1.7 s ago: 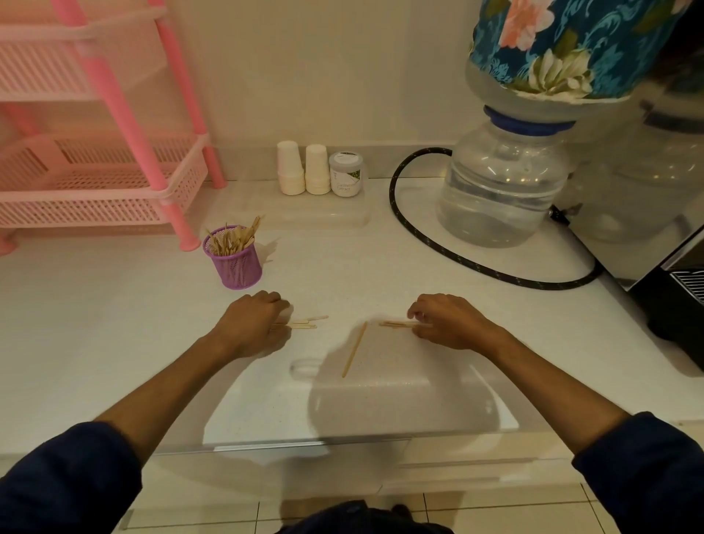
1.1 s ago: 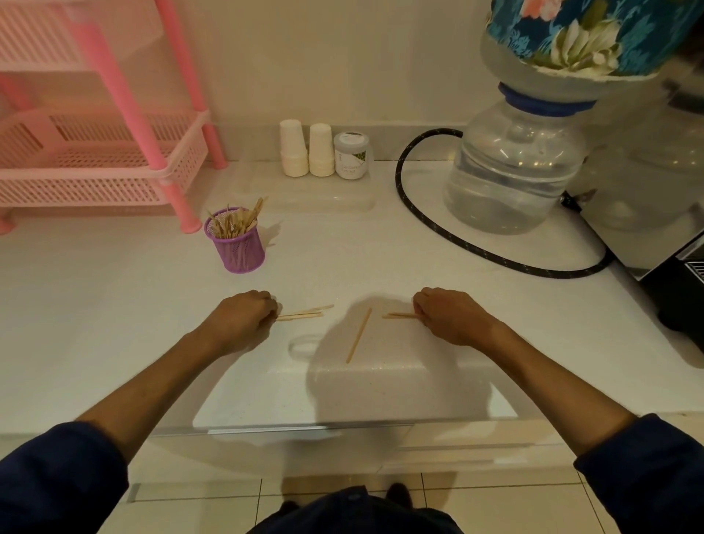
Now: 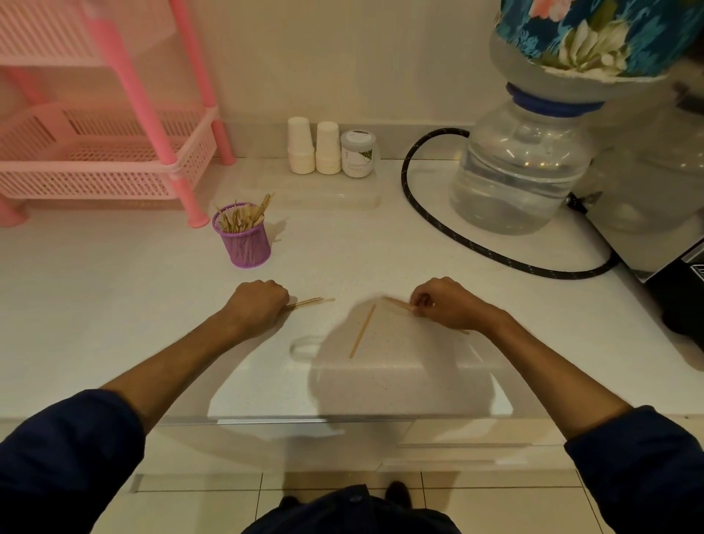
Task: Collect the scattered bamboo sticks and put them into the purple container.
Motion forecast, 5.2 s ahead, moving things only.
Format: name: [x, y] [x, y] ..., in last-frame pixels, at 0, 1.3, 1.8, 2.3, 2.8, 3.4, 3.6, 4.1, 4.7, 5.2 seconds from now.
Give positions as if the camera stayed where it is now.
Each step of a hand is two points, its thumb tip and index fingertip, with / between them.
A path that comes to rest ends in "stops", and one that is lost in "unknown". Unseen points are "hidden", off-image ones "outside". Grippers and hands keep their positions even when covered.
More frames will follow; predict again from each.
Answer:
small bunch of bamboo sticks: [403, 305] [255, 167] [233, 179] hidden hidden hidden hidden hidden hidden hidden
bamboo stick: [300, 304] [209, 183] [223, 205] [213, 206] hidden hidden hidden hidden hidden hidden
left hand: [289, 301]/[274, 308] [212, 191]/[208, 185] [223, 218]/[226, 215] [224, 214]/[218, 209] [218, 171]/[232, 181] [247, 179]/[252, 175] [246, 183]/[249, 191] [246, 177]/[242, 166] [283, 306]/[272, 303] [287, 297]/[284, 300]
right hand: [416, 312]/[412, 311] [259, 162]/[254, 163] [239, 183]/[236, 185] [231, 188]/[249, 188] [246, 174]/[250, 163] [275, 173]/[278, 173] [297, 186]/[297, 191] [335, 264]/[329, 256] [368, 327]/[363, 323] [375, 324]/[370, 325]

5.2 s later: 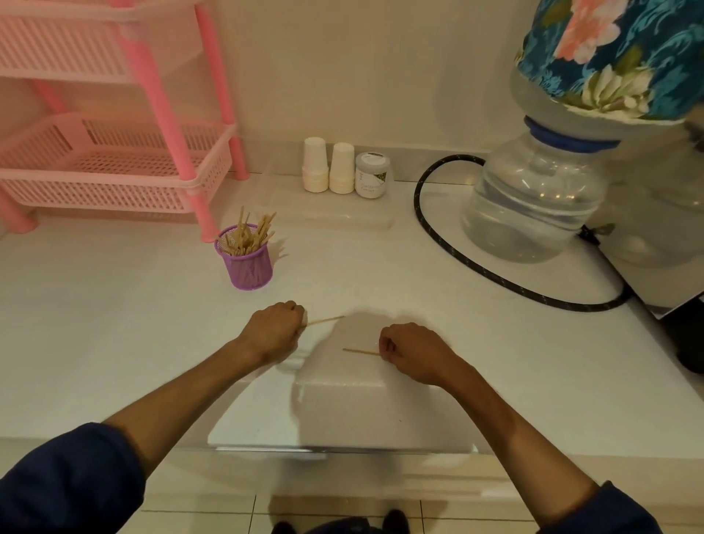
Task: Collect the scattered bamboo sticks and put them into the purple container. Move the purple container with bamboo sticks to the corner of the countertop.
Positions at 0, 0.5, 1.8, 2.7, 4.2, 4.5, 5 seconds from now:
bamboo stick: [368, 352] [370, 345] [263, 200] hidden hidden hidden hidden
bamboo stick: [318, 322] [317, 309] [214, 186] [233, 226] hidden hidden hidden
bamboo stick: [278, 336] [278, 336] [278, 336] [278, 336] [249, 222] hidden hidden
left hand: [300, 320]/[296, 322] [293, 319]/[293, 320] [219, 200]/[222, 196] [230, 216]/[229, 221] [222, 210]/[230, 199] [213, 218]/[221, 207] [220, 227]/[244, 238]
right hand: [389, 351]/[383, 352] [388, 346]/[379, 345] [274, 186]/[273, 201] [278, 247]/[285, 249] [248, 205]/[250, 181] [254, 209]/[251, 204] [225, 269]/[261, 242]

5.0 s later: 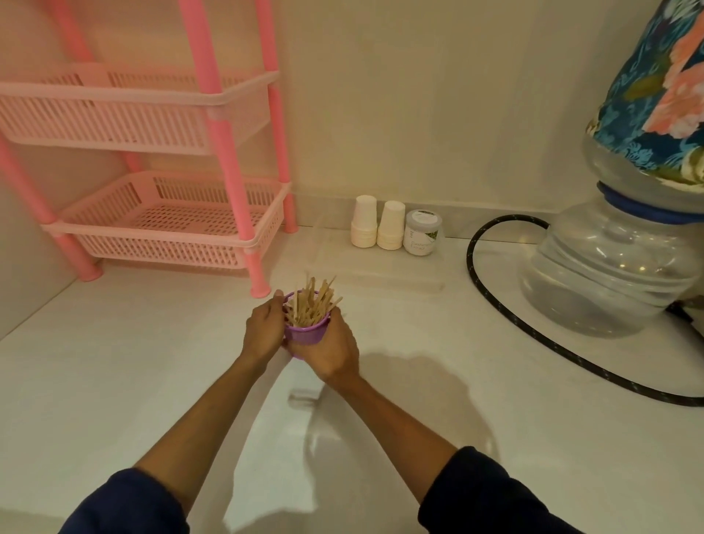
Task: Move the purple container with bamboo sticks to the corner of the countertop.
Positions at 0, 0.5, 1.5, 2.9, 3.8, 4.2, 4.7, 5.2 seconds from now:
purple mesh container: [307, 323] [356, 301] [407, 285] [413, 300] [406, 297] [424, 299] [412, 324] [408, 308]
left hand: [275, 291]/[298, 302] [304, 353]/[290, 329] stops
right hand: [279, 337]/[314, 306] [331, 303]/[368, 278] [384, 297]/[425, 273] [395, 314]/[430, 282] [380, 310]/[419, 287] [396, 316]/[436, 294] [390, 344]/[428, 310] [383, 315]/[420, 293]

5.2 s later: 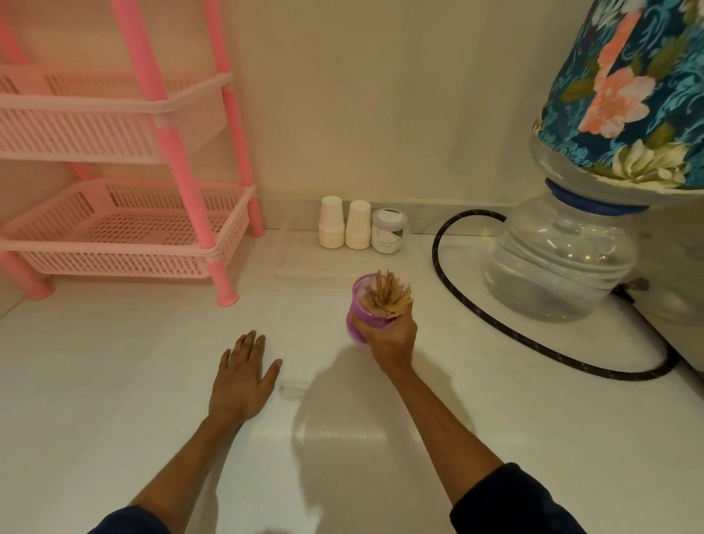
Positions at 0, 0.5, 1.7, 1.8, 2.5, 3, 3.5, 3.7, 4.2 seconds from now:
purple mesh container: [374, 307] [373, 321] [366, 319] [364, 322] [365, 319] [368, 316] [374, 309] [372, 306] [346, 253]
left hand: [274, 359]/[259, 335] [275, 360]/[260, 336] [275, 359]/[259, 336] [275, 360]/[259, 336] [275, 360]/[259, 337] [275, 361]/[259, 336] [278, 357]/[261, 337] [279, 348]/[263, 337] [273, 316]/[265, 292]
right hand: [350, 316]/[385, 292] [355, 336]/[387, 303] [349, 334]/[382, 300] [348, 338]/[381, 301] [345, 331]/[387, 308] [342, 327]/[389, 314] [342, 318]/[395, 306] [348, 317]/[390, 298] [328, 267]/[358, 238]

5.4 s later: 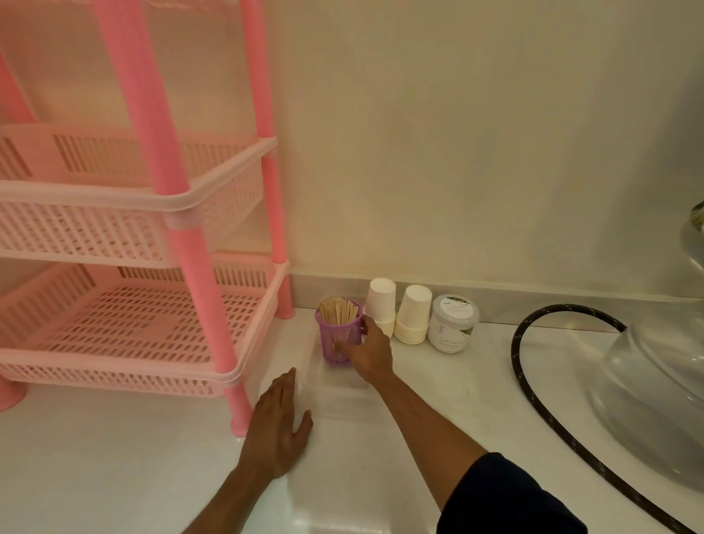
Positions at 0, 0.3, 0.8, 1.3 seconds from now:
purple mesh container: [340, 333] [344, 324] [345, 313] [344, 318]
left hand: [307, 410]/[289, 371] [307, 410]/[290, 370] [306, 410]/[290, 372] [288, 413]/[285, 370]
right hand: [332, 348]/[352, 318] [332, 342]/[356, 317] [346, 328]/[360, 317] [361, 330]/[363, 328]

